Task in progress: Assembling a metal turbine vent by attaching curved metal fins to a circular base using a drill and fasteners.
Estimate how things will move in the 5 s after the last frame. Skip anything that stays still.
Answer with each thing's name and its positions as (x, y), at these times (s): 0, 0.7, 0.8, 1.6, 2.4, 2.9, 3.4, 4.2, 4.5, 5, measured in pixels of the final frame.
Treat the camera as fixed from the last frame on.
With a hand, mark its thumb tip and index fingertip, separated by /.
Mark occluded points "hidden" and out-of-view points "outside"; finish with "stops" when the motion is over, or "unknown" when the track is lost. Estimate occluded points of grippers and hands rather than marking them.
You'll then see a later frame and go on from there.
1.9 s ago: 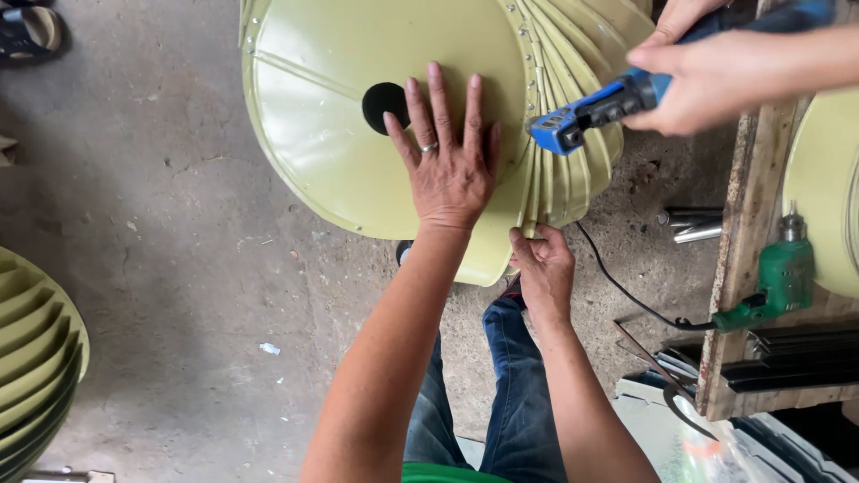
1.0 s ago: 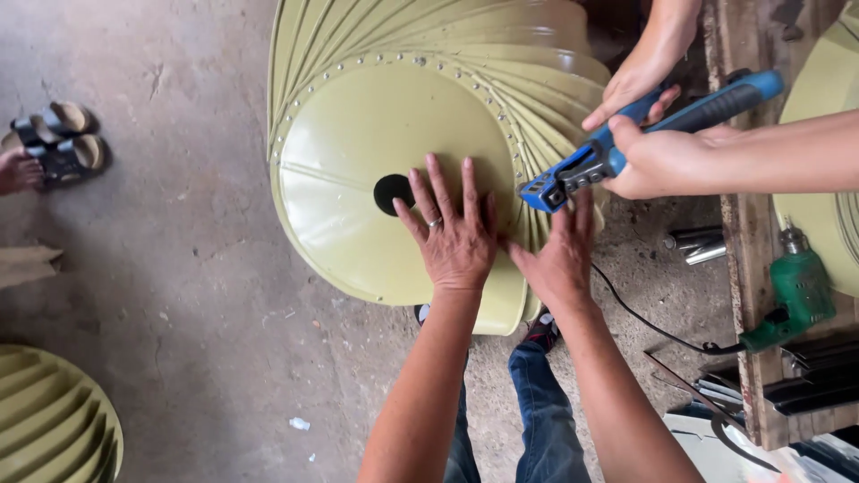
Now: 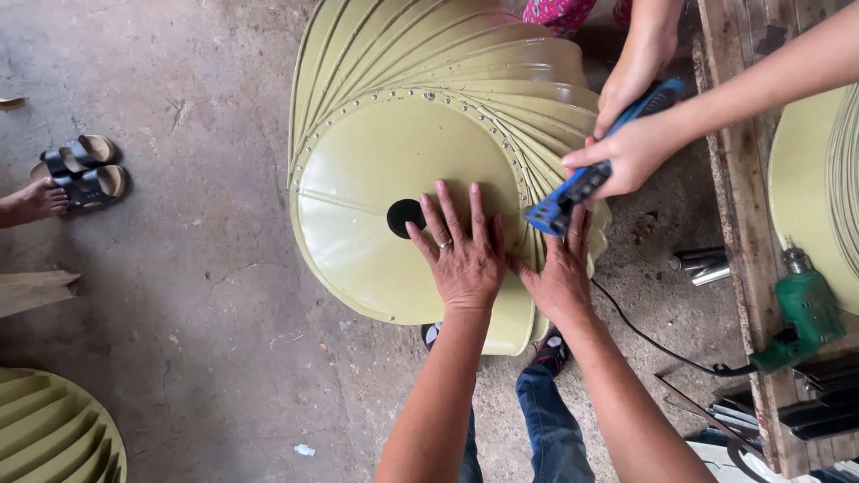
left hand: (495, 220)/(471, 185) (494, 215)/(471, 180) (493, 216)/(471, 181) (338, 197)/(293, 207) (316, 238)/(331, 260) (315, 246)/(323, 268) (525, 199)/(486, 163) (522, 200)/(476, 164) stops
right hand: (507, 260)/(547, 204) (507, 255)/(561, 198) (508, 255)/(561, 199) (551, 206)/(583, 177) (538, 149)/(554, 128) (555, 154)/(599, 88) (531, 219)/(548, 155) stops

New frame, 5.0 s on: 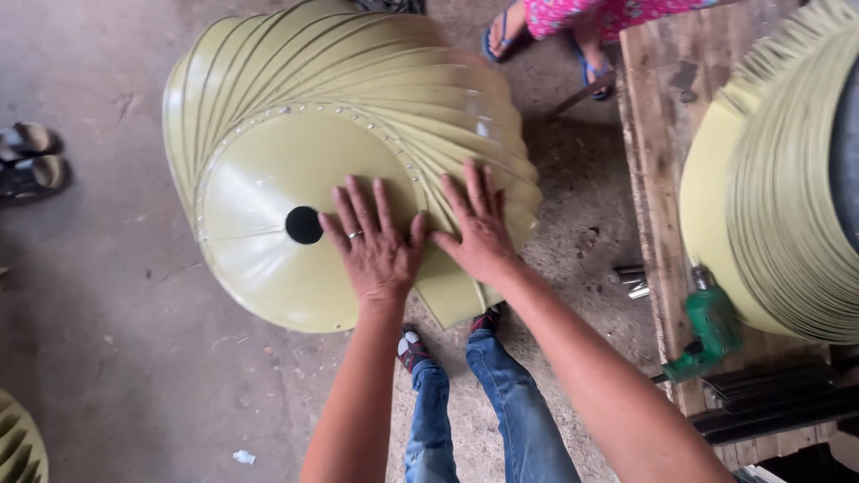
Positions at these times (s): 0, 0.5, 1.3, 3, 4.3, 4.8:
partly assembled yellow-green turbine vent: (346, 164) (346, 164) (346, 164) (346, 164) (354, 183) (352, 181)
curved yellow-green metal fin: hidden hidden (705, 209) (548, 393) (487, 304) (460, 297)
left hand: (425, 219)/(379, 181) (422, 221)/(376, 184) (427, 222)/(380, 189) (520, 466)/(525, 450) (358, 305)/(379, 289) (358, 301)/(379, 286)
right hand: (436, 236)/(450, 173) (590, 209)/(602, 199) (721, 266)/(737, 266) outside/(563, 474) (489, 305)/(518, 262) (463, 288)/(486, 240)

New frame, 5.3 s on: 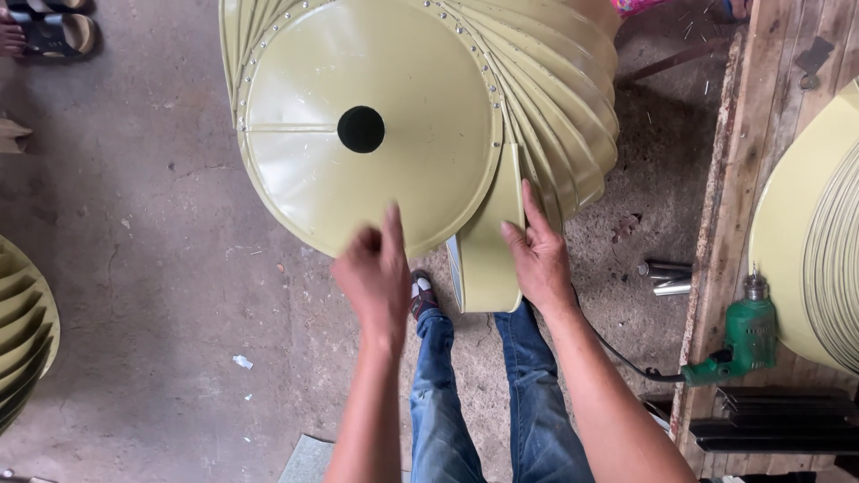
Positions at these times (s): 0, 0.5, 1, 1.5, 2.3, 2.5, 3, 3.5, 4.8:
curved yellow-green metal fin: (490, 248) (485, 243) (484, 244) (481, 241) (485, 244) (482, 241) (485, 230) (481, 236) (472, 235)
left hand: (391, 205)/(391, 243) (428, 69)/(383, 18) (428, 71)/(385, 20) (427, 73)/(382, 21) (438, 159)/(393, 140) (424, 156)/(364, 123) (423, 154)/(364, 125) (424, 152)/(364, 123) (411, 14)/outside
right hand: (503, 229)/(527, 184) (503, 219)/(521, 179) (497, 209)/(515, 170) (494, 207)/(512, 168) (495, 216)/(508, 180) (492, 216)/(508, 181) (495, 215)/(506, 180) (493, 220)/(507, 185) (485, 210)/(500, 182)

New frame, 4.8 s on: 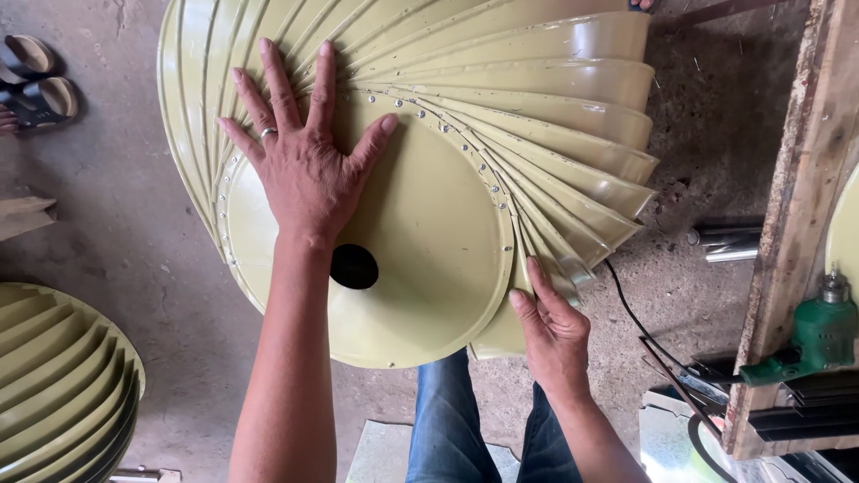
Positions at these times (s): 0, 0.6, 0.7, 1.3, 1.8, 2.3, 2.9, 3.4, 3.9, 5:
curved yellow-green metal fin: (505, 329) (505, 329) (506, 327) (502, 342) (502, 346) (510, 321) stops
green corded electric drill: (820, 338) (820, 338) (820, 338) (820, 338) (820, 338) (820, 338) (820, 338) (804, 320) (789, 345) (635, 354)
left hand: (397, 120)/(325, 47) (400, 119)/(326, 50) (397, 117)/(324, 50) (431, 226)/(382, 181) (501, 305)/(462, 209) (502, 302)/(471, 209) (491, 252)/(458, 199) (431, 234)/(387, 211) (437, 236)/(395, 214) (449, 241)/(407, 222)
right hand: (515, 300)/(530, 265) (515, 299)/(528, 261) (515, 296)/(528, 258) (517, 290)/(534, 248) (517, 288)/(531, 245) (566, 319)/(575, 286) (763, 343)/(770, 341) (782, 338)/(773, 342) (791, 373)/(770, 375) (634, 390)/(665, 320)

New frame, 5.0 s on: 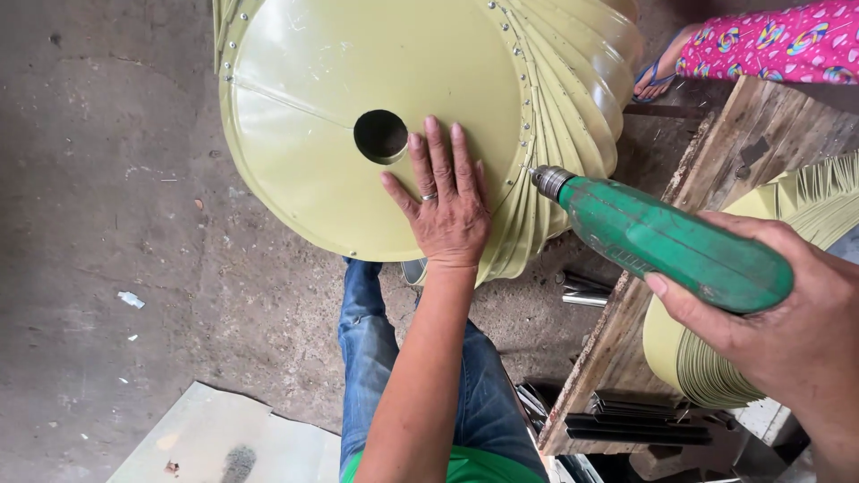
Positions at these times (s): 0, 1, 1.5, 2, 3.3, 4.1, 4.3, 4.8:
green corded electric drill: (671, 244) (623, 259) (614, 251) (602, 258) (611, 257) (617, 252) stops
left hand: (474, 163)/(451, 126) (475, 168)/(467, 126) (478, 171)/(477, 127) stops
right hand: (656, 275)/(705, 219) (629, 286)/(650, 215) (622, 279)/(643, 200) (615, 284)/(627, 211) (623, 281)/(634, 207) (626, 280)/(643, 202) stops

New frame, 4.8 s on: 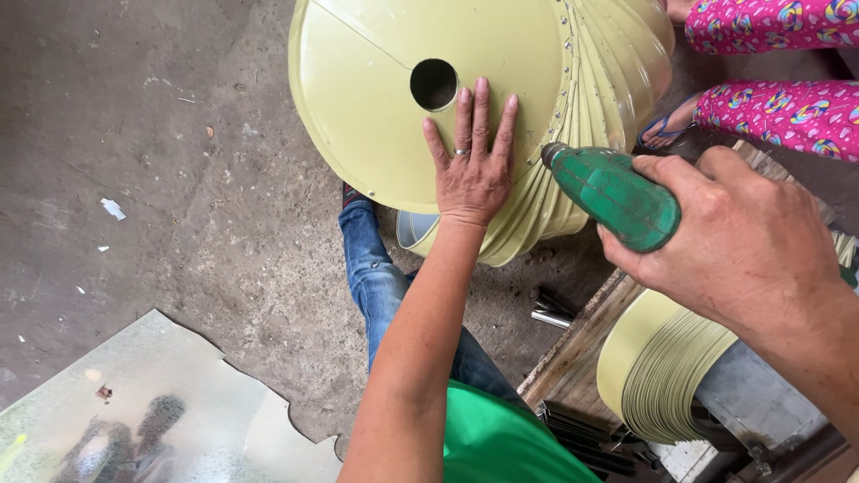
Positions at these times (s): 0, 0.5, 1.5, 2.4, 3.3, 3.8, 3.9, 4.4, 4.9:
green corded electric drill: (615, 196) (611, 194) (606, 188) (695, 393) (548, 442) (574, 460) (568, 453) (571, 399) (554, 387)
left hand: (496, 140)/(510, 93) (496, 139)/(509, 93) (501, 139)/(513, 95) (488, 131)/(516, 98) (483, 111)/(480, 90) (484, 103)/(494, 81) (482, 115)/(484, 94) (471, 123)/(457, 103) (431, 115)/(421, 113)
right hand: (613, 234)/(644, 164) (612, 232)/(642, 162) (604, 223)/(633, 156) (701, 420)/(717, 400) (558, 465)/(552, 440) (586, 466)/(579, 462) (582, 469)/(573, 455) (596, 414)/(575, 392) (577, 410)/(566, 411)

